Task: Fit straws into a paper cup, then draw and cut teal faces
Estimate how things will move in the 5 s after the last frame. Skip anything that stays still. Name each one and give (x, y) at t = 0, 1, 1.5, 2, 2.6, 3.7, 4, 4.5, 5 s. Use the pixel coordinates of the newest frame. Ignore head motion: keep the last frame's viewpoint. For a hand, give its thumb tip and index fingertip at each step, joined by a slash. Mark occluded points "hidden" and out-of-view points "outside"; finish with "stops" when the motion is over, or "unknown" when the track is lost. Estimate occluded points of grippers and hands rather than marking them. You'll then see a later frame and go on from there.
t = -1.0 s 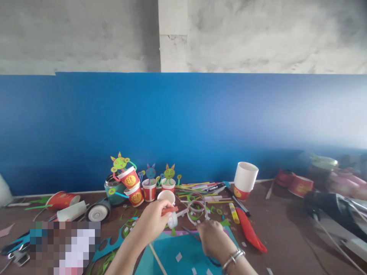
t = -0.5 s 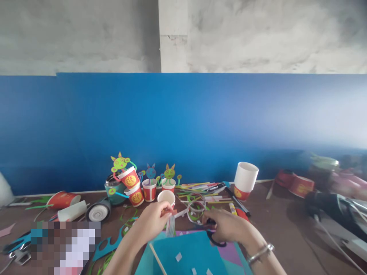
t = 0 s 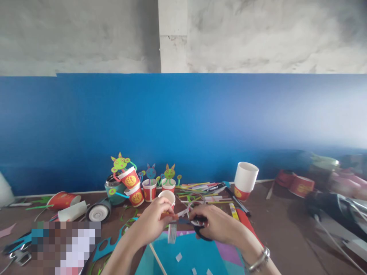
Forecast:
bunch of orange straws: (171, 218) (170, 218) (181, 224) (184, 224) (189, 221) (193, 209) (191, 217) (190, 222) (183, 218)
black-handled scissors: (194, 223) (197, 219) (210, 223) (210, 234) stops
small clear tape roll: (172, 233) (182, 221) stops
left hand: (175, 215)/(176, 219) (179, 205)/(179, 205) (186, 209)/(181, 207) (188, 207)/(183, 204) (193, 212)/(187, 209) (183, 235)/(182, 189) (188, 216)/(190, 205) (187, 202)/(187, 207) (183, 200)/(182, 207)
right hand: (203, 232)/(191, 223) (205, 226)/(195, 216) (217, 224)/(211, 217) (203, 208)/(198, 208) (190, 204)/(187, 208) (201, 188)/(199, 195) (196, 192)/(197, 200) (186, 201)/(188, 209) (188, 208)/(184, 219)

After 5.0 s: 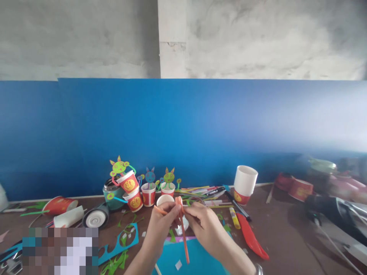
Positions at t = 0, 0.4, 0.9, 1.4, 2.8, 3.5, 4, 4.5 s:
bunch of orange straws: (182, 223) (183, 225) (181, 229) (181, 226) (189, 221) (189, 221) (191, 209) (194, 197)
left hand: (182, 204)/(182, 211) (182, 204)/(178, 216) (185, 209)/(183, 219) (185, 207)/(181, 216) (182, 204)/(179, 213) (185, 207)/(181, 217) (176, 211)/(172, 201) (172, 209)/(163, 199)
right hand: (187, 212)/(184, 224) (187, 214)/(185, 219) (189, 220)/(185, 231) (192, 214)/(191, 211) (189, 203)/(191, 201) (189, 209)/(193, 227) (193, 196)/(193, 201) (204, 188)/(203, 192)

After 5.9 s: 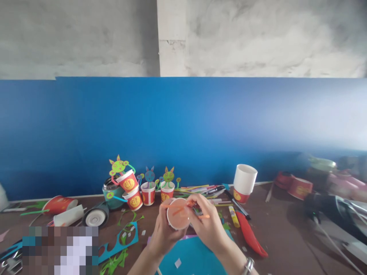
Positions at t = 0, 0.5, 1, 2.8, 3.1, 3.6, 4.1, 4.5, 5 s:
bunch of orange straws: (185, 209) (181, 213) (183, 213) (186, 219) (188, 220) (191, 223) (188, 224) (187, 228) (187, 228)
red and white paper cup: (179, 215) (177, 217) (182, 222) hidden (182, 223) (185, 225) (180, 222) (182, 225) (182, 225)
left hand: (185, 221)/(174, 202) (183, 222)/(173, 203) (187, 229)/(179, 207) unknown
right hand: (189, 206)/(188, 206) (187, 209)/(186, 213) (185, 211)/(182, 210) (182, 218)/(174, 217) (187, 218)/(182, 226) (192, 223)/(188, 231) (186, 220)/(183, 229) (187, 223)/(184, 232) (189, 225)/(184, 233)

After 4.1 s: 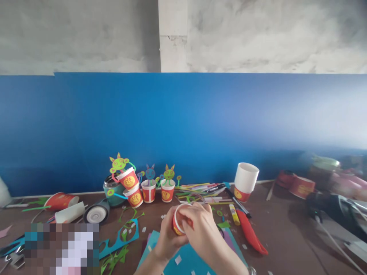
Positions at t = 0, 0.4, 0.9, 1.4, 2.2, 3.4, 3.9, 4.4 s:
bunch of orange straws: (188, 222) (187, 226) (188, 225) (188, 225) (191, 220) (188, 218) (176, 208) (185, 215)
red and white paper cup: (181, 220) (181, 223) (182, 224) (182, 224) (187, 226) (187, 225) (177, 210) (183, 214)
left hand: (195, 238)/(186, 209) (196, 241)/(188, 212) (194, 238)/(187, 212) (194, 237)/(188, 211) (194, 232)/(192, 216) (196, 235)/(190, 210) (184, 216)/(173, 198) (184, 220)/(175, 202)
right hand: (187, 218)/(183, 227) (187, 221)/(184, 230) (190, 223)/(185, 231) (190, 224)/(186, 232) (189, 216)/(187, 225) (185, 204)/(183, 205) (188, 211)/(183, 208) (186, 201)/(186, 205)

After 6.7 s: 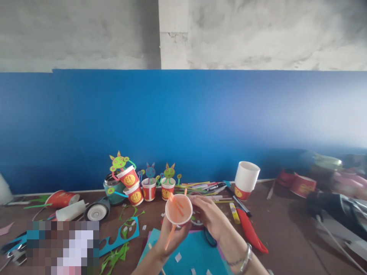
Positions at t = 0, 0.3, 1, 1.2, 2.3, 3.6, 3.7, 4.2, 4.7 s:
bunch of orange straws: hidden (182, 204) (176, 203) (176, 204) (182, 215) (188, 207) (189, 207) (193, 210) (181, 197)
red and white paper cup: hidden (185, 210) (177, 209) (177, 209) (185, 228) (186, 216) (186, 216) (190, 223) (181, 211)
right hand: (189, 196)/(186, 200) (189, 194)/(189, 202) (188, 194)/(188, 206) (187, 196)/(188, 207) (180, 213)/(179, 223) (192, 198)/(189, 202) (192, 199)/(189, 201) (190, 200)/(188, 204) (194, 199)/(189, 196)

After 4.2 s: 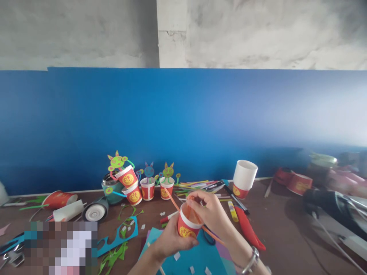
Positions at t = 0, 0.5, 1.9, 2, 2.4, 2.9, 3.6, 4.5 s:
bunch of orange straws: (192, 209) (180, 196) (194, 203) (195, 203) (188, 201) (187, 203) stops
red and white paper cup: (189, 222) (180, 210) (189, 219) (189, 219) (184, 214) (185, 216) (182, 212) (182, 212)
left hand: (199, 243)/(199, 216) (183, 213)/(184, 201) (192, 230)/(192, 208) (192, 230)/(192, 209) (187, 224)/(189, 207) (189, 230)/(189, 217) (187, 225)/(188, 205) (188, 226)/(185, 199)
right hand: (189, 199)/(187, 202) (193, 198)/(188, 195) (192, 207)/(186, 196) (191, 207)/(186, 197) (195, 195)/(192, 195) (186, 205)/(186, 213) (193, 199)/(188, 210) (192, 206)/(184, 203)

